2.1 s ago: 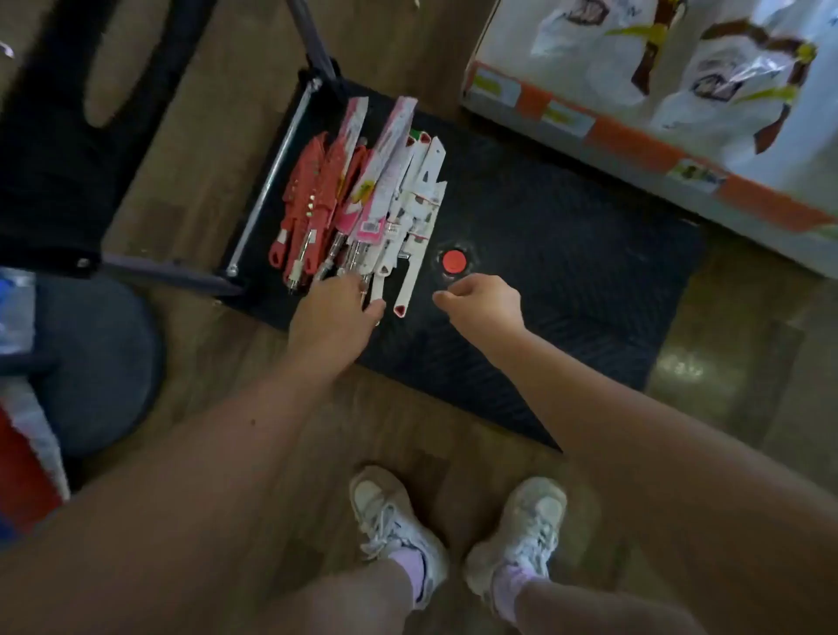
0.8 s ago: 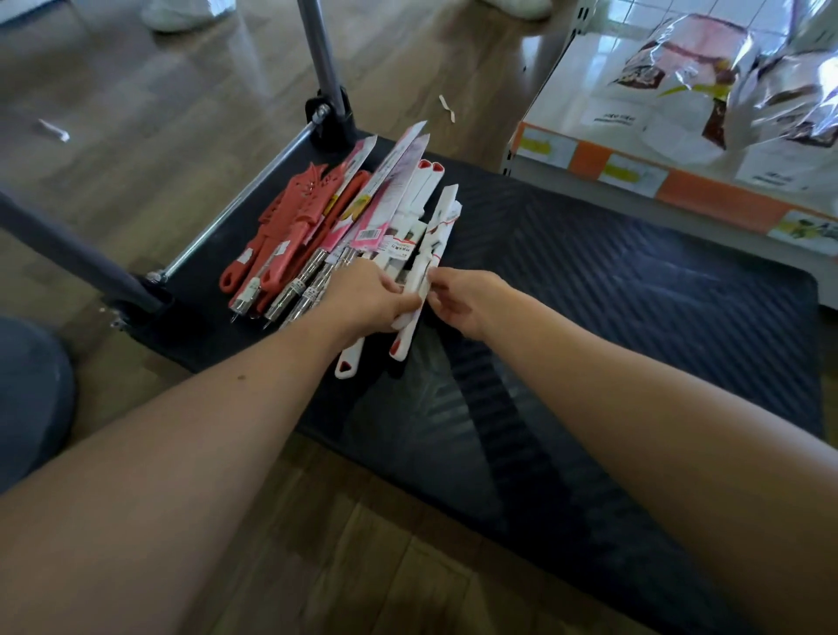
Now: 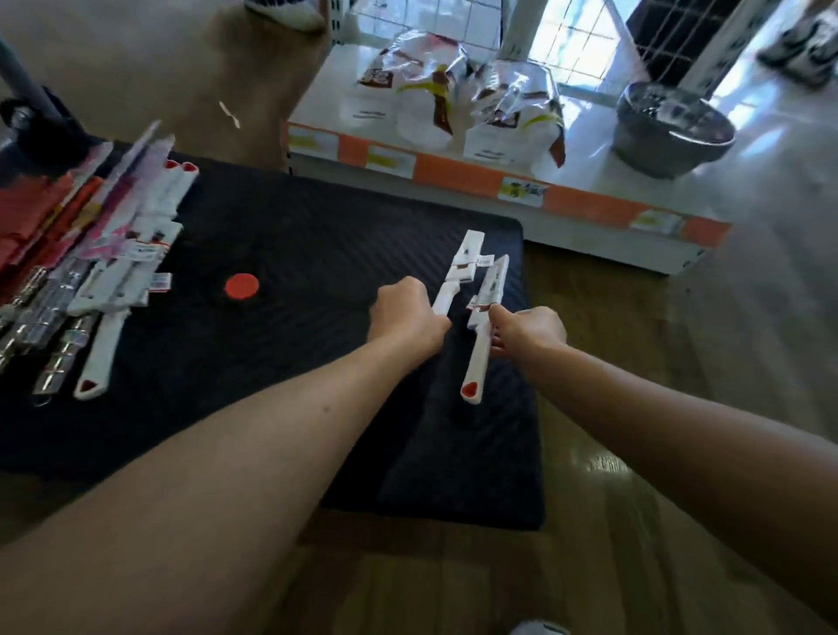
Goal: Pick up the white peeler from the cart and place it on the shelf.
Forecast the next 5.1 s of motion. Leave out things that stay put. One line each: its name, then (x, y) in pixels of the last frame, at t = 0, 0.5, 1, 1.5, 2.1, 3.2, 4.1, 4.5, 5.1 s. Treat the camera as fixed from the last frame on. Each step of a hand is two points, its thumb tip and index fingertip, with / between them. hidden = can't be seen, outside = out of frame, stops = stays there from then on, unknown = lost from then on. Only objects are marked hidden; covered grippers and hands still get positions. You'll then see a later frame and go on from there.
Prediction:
white sheathed knife: (484, 327) (478, 346) (465, 326) stops
white sheathed knife: (449, 291) (462, 318) (442, 313) stops
white sheathed knife: (147, 238) (147, 238) (147, 238) (147, 238) (147, 238) (147, 238) (155, 243) (205, 255) (410, 290)
white sheathed knife: (126, 238) (126, 238) (126, 238) (126, 238) (126, 238) (80, 223) (72, 181) (102, 175) (343, 277)
left hand: (440, 317)/(430, 318) (451, 362)/(439, 363) (342, 306)/(323, 301) (96, 311)/(71, 308) (131, 279)/(96, 263) (74, 268)/(57, 274) (65, 231)/(69, 248) (105, 225)/(117, 235) (333, 318)/(332, 325)
right hand: (490, 304)/(491, 328) (481, 325)/(486, 328) (368, 298)/(370, 279) (169, 287)/(180, 285) (167, 266)/(167, 276) (136, 263)/(135, 280) (166, 215)/(135, 185) (227, 255)/(235, 245) (406, 279)/(415, 294)

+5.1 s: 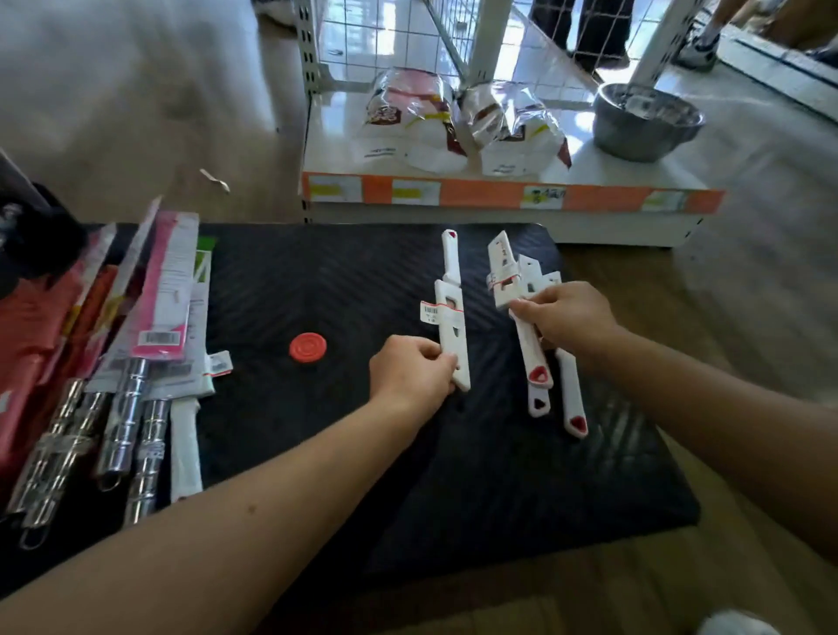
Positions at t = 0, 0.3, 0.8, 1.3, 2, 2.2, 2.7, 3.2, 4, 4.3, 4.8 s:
white sheathed knife: (517, 308) (536, 315) (520, 333) stops
white sheathed knife: (453, 309) (495, 312) (487, 319) (485, 318) (485, 318) (485, 319) (464, 331) (502, 313) (487, 348) stops
left hand: (451, 354)/(464, 361) (495, 348)/(503, 363) (482, 328)/(471, 328) (359, 342)/(356, 335) (448, 306)/(449, 292) (448, 300)/(446, 290) (422, 286)/(421, 275) (408, 272)/(413, 261) (346, 335)/(347, 325) (188, 333)/(187, 322) (162, 400)/(85, 422)
right hand: (508, 298)/(513, 311) (528, 302)/(530, 319) (508, 308)/(520, 314) (419, 315)/(429, 313) (493, 280)/(474, 265) (490, 283)/(460, 262) (482, 292)/(443, 281) (488, 327)/(520, 341) (365, 332)/(379, 338) (241, 360)/(266, 368) (129, 417)/(175, 426)

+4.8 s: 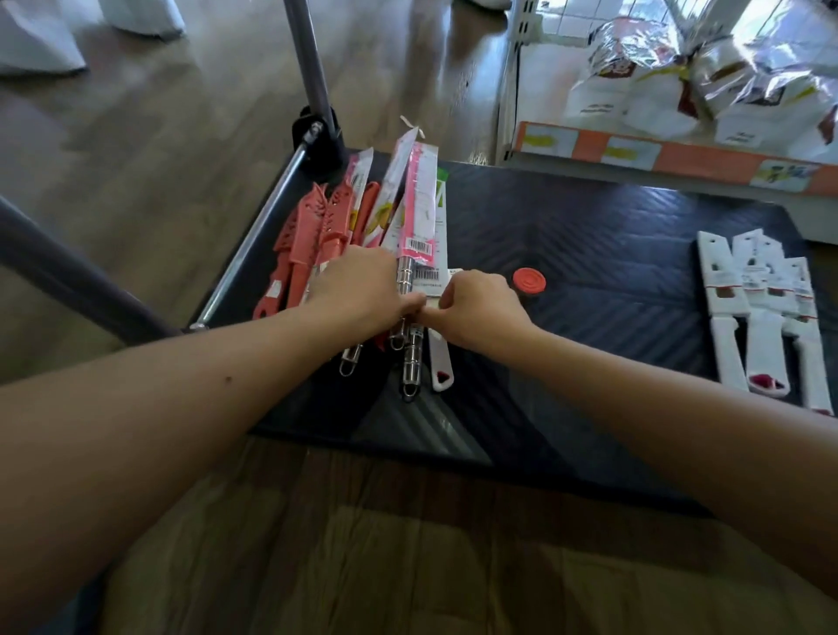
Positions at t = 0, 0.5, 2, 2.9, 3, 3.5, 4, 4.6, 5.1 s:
white sheathed knife: (759, 310) (759, 310) (759, 310) (759, 310) (759, 310) (759, 310) (793, 319) (784, 308) (784, 308)
white sheathed knife: (723, 310) (723, 310) (723, 310) (723, 310) (723, 310) (723, 310) (775, 320) (760, 325) (760, 325)
white sheathed knife: (436, 314) (440, 314) (693, 296) (724, 299) (724, 300) (731, 297) (752, 298) (733, 294) (733, 294)
steel knife in pink packaging: (415, 255) (418, 253) (629, 263) (680, 294) stops
left hand: (429, 294)/(386, 295) (427, 288)/(397, 295) (649, 301)/(621, 324) (709, 323)/(668, 314) (705, 324)/(666, 313) (706, 335)/(681, 313) (702, 345)/(683, 307) (676, 320)/(661, 287) (704, 330)/(688, 289)
right hand: (407, 301)/(448, 314) (416, 314)/(440, 312) (668, 304)/(675, 313) (727, 299)/(742, 299) (718, 300)/(729, 290) (693, 317)/(683, 317) (726, 332)/(714, 324) (706, 311)/(687, 281) (708, 307)/(700, 282)

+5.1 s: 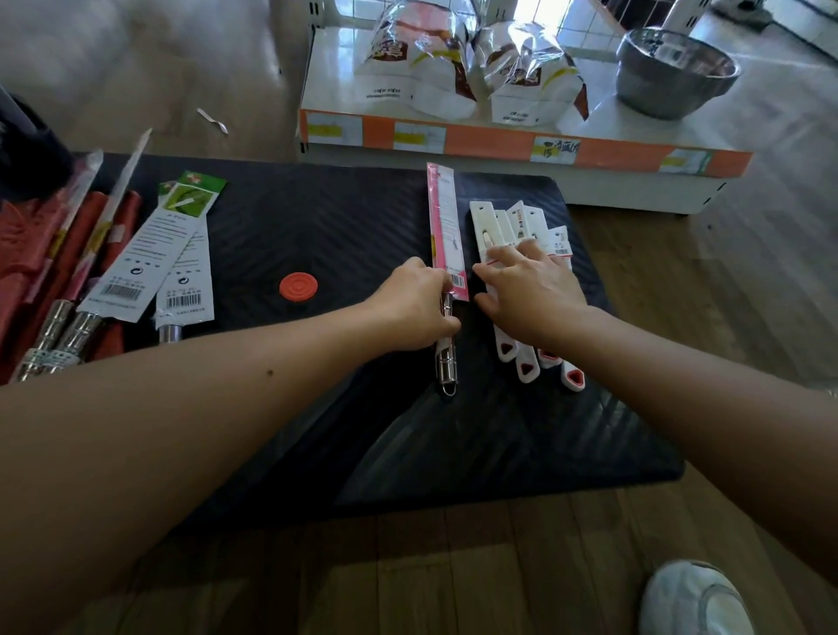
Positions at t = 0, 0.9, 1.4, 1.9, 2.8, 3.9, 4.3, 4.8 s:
steel knife in pink packaging: (449, 279) (439, 261) stops
steel knife in green and white packaging: (119, 295) (119, 295) (112, 297) (127, 292) (318, 276) (312, 271) stops
steel knife in green and white packaging: (183, 300) (183, 300) (169, 302) (192, 296) (350, 278) (345, 270) stops
red sheathed knife: (111, 314) (111, 314) (111, 314) (111, 314) (111, 314) (111, 314) (111, 314) (120, 296)
left hand: (462, 312)/(454, 272) (213, 280)/(208, 250) (101, 359)/(56, 335) (126, 346)/(67, 360) (321, 316)/(310, 323) (72, 301)/(15, 298) (96, 326)/(58, 288) (100, 322)/(66, 302)
right hand: (472, 287)/(471, 262) (256, 247)/(263, 240) (128, 351)/(187, 348) (166, 352)/(200, 357) (326, 315)/(349, 343) (142, 264)/(137, 250) (121, 249)/(87, 238) (127, 255)/(90, 249)

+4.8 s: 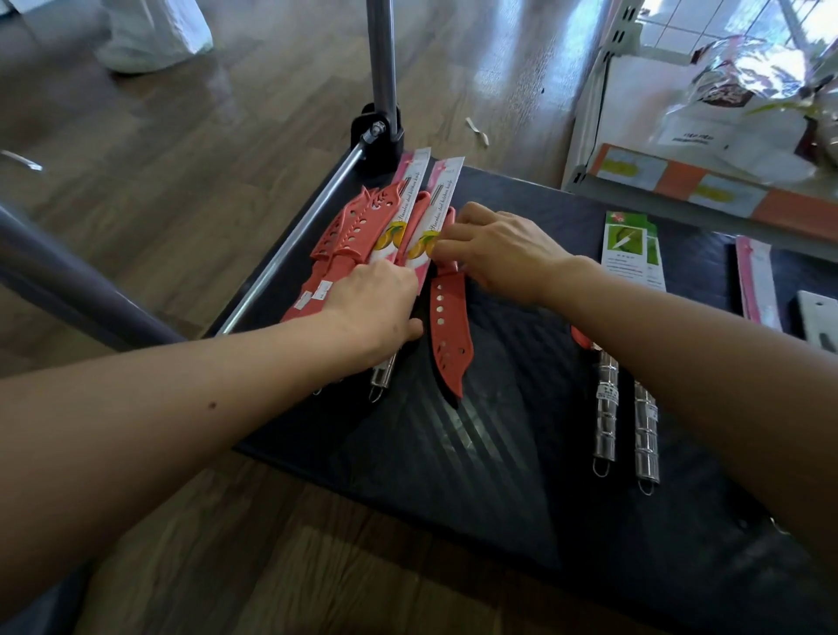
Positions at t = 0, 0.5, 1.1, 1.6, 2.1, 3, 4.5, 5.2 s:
steel knife in pink packaging: (412, 271) (419, 271) (444, 216) (449, 223) (449, 237) (729, 309) (726, 338) (726, 338)
red sheathed knife: (449, 299) (448, 321) (541, 291) (510, 295) (490, 314) (494, 300) stops
left hand: (424, 315)/(401, 288) (423, 316)/(398, 287) (459, 256)/(429, 253) (467, 260)/(432, 252) (469, 273)/(433, 265) (773, 352)/(719, 345) (387, 248)/(386, 245) (332, 316)/(314, 306)
right hand: (452, 260)/(423, 246) (454, 282)/(427, 273) (560, 306)/(566, 285) (484, 293)/(509, 304) (483, 308)/(500, 322) (829, 348)/(818, 359) (456, 273)/(452, 291) (341, 301)/(349, 323)

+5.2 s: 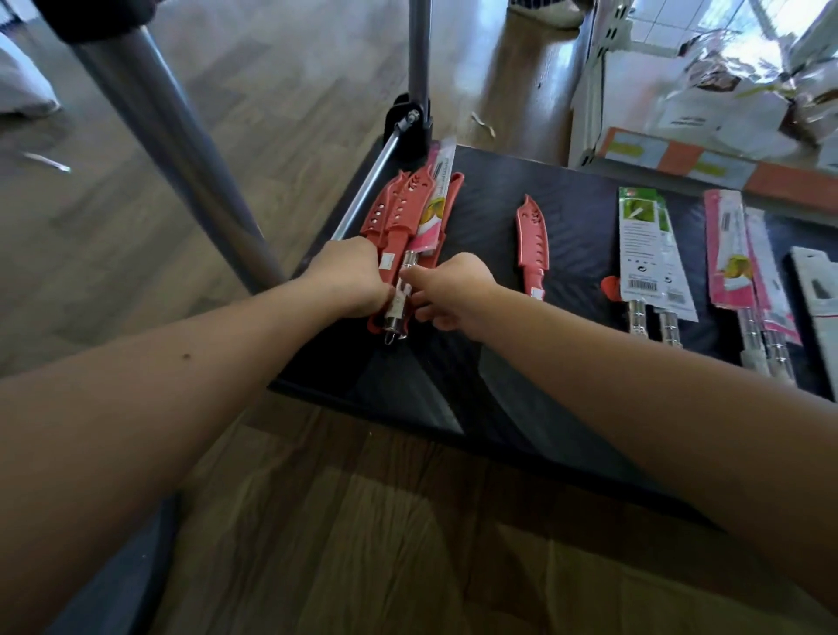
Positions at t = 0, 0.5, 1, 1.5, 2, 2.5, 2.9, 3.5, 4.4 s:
steel knife in pink packaging: (426, 238) (424, 235) (480, 199) (565, 221) (589, 245) (711, 261) (770, 290) (759, 275) (759, 275)
red sheathed knife: (399, 236) (398, 233) (449, 187) (510, 249) stops
left hand: (394, 282)/(372, 276) (395, 282)/(382, 277) (455, 239)/(453, 231) (514, 292)/(507, 287) (547, 259)/(525, 243) (678, 281)/(653, 258) (769, 277)/(740, 258) (692, 268)/(671, 254) (435, 237)/(397, 217)
right hand: (401, 269)/(409, 288) (401, 263)/(389, 272) (456, 226)/(454, 234) (555, 252)/(553, 263) (585, 275)/(589, 291) (712, 292)/(701, 313) (775, 316)/(764, 340) (735, 284)/(729, 306) (473, 213)/(439, 181)

